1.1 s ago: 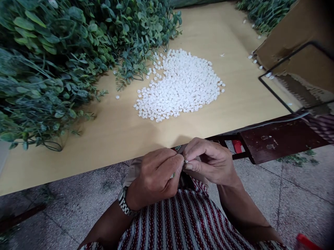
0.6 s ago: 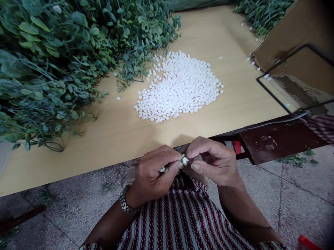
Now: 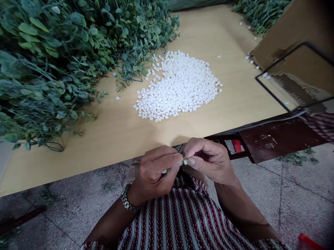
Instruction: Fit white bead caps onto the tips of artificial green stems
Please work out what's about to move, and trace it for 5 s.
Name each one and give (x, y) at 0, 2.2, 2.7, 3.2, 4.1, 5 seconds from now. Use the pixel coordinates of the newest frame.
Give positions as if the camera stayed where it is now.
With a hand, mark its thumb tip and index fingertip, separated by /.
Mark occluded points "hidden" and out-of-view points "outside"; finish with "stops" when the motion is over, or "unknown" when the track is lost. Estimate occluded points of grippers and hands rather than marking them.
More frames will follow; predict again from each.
left hand: (181, 162)/(187, 166) (173, 166)/(176, 162) (169, 179)/(171, 163) (129, 188)/(132, 191) (53, 126)/(63, 123) (127, 142)/(119, 137)
right hand: (188, 161)/(188, 162) (157, 189)/(150, 178) (143, 208)/(139, 195) (84, 215)/(62, 199) (50, 91)/(60, 95) (142, 151)/(142, 159)

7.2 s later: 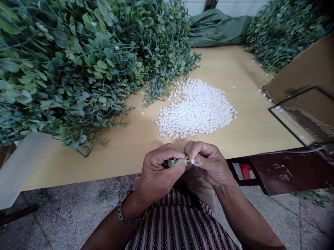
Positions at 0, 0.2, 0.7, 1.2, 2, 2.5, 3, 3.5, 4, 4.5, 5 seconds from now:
green artificial sprig: (172, 162) (173, 164) (172, 164) (170, 163) (175, 160) (174, 158) (174, 158) (177, 156) stops
white bead cap: (193, 161) (192, 162) (190, 163) (186, 162) (189, 162) (186, 145) (181, 139) (184, 140) stops
left hand: (183, 162)/(189, 168) (184, 162)/(190, 169) (184, 162)/(191, 170) (182, 161)/(186, 171) (180, 163)/(182, 157) (174, 152)/(177, 155) (178, 152)/(177, 155) (180, 151)/(181, 157) stops
right hand: (193, 160)/(192, 161) (193, 160)/(191, 161) (190, 161)/(189, 162) (187, 161)/(187, 162) (196, 160)/(193, 161) (196, 133)/(195, 137) (192, 152)/(192, 156) (189, 151)/(189, 154) (189, 152)/(189, 155) (189, 153)/(188, 154) (187, 155)/(185, 155)

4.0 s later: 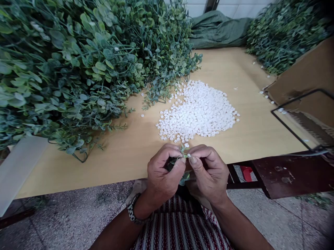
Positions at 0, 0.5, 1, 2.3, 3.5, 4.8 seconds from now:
green artificial sprig: (180, 162) (180, 163) (180, 162) (179, 160) (149, 150) (179, 158)
white bead cap: (189, 156) (189, 155) (187, 156) (176, 150) hidden hidden
left hand: (183, 158)/(184, 164) (182, 158)/(184, 164) (181, 158)/(185, 164) (172, 148)/(172, 153) (150, 164)/(151, 162) (182, 163)/(188, 177)
right hand: (191, 158)/(192, 161) (192, 158)/(191, 160) (190, 160)/(188, 160) (186, 167)/(186, 167) (195, 142)/(189, 142) (192, 158)/(191, 160)

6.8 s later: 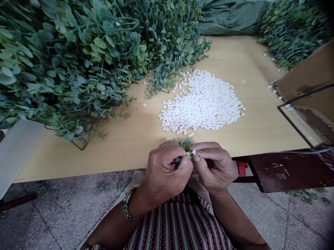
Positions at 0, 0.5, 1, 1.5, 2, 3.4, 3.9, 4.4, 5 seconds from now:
green artificial sprig: hidden hidden hidden hidden hidden (53, 135) (51, 145) (119, 168) (188, 179)
left hand: (184, 156)/(184, 171) (183, 156)/(181, 172) (184, 158)/(183, 172) (188, 155)/(193, 166) (190, 158)/(195, 168) (91, 177)/(96, 172) (46, 169)/(51, 174) (113, 187)/(110, 191) (187, 188)/(190, 173)

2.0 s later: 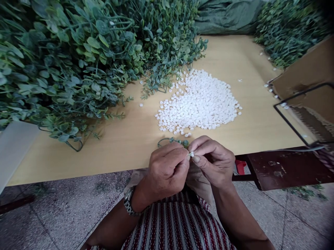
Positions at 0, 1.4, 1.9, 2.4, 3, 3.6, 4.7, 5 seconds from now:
green artificial sprig: hidden (46, 137) (45, 147) (113, 169) (183, 179) (180, 174) (168, 155) (174, 155)
white bead cap: hidden hidden hidden hidden hidden hidden (195, 140) (194, 154)
left hand: (186, 158)/(192, 168) (86, 179)/(91, 174) (40, 171)/(45, 176) (108, 189)/(106, 193) (183, 188)/(186, 173) (181, 174)/(188, 172) (176, 157)/(177, 151) (181, 157)/(183, 157)

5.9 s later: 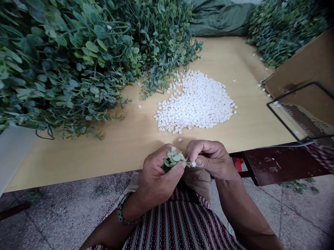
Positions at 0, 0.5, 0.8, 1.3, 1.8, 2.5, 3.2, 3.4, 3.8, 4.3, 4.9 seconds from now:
white bead cap: (194, 164) (192, 168) (190, 165) (188, 163) (186, 162) (189, 161) (187, 158) (187, 157) (189, 160) (190, 161) (189, 162)
white bead cap: (180, 140) (180, 140) (180, 140) (180, 140) (180, 140) (180, 140) (180, 140) (181, 143) (186, 153) (185, 155) (184, 155)
left hand: (183, 160)/(183, 168) (182, 164)/(183, 174) (182, 163)/(181, 170) (180, 159)/(181, 166) (181, 158)/(180, 166) (181, 158)/(183, 161) (178, 154)/(178, 160) (175, 153)/(177, 157) (179, 154)/(179, 159) (178, 155)/(178, 162) (179, 156)/(180, 165)
right hand: (194, 163)/(192, 164) (192, 166)/(192, 168) (190, 163)/(191, 166) (189, 160)/(189, 164) (187, 158)/(189, 163) (192, 157)/(187, 156) (187, 150)/(184, 152) (183, 140)/(179, 141) (188, 149)/(187, 154) (185, 151)/(185, 154) (185, 152)/(185, 156)

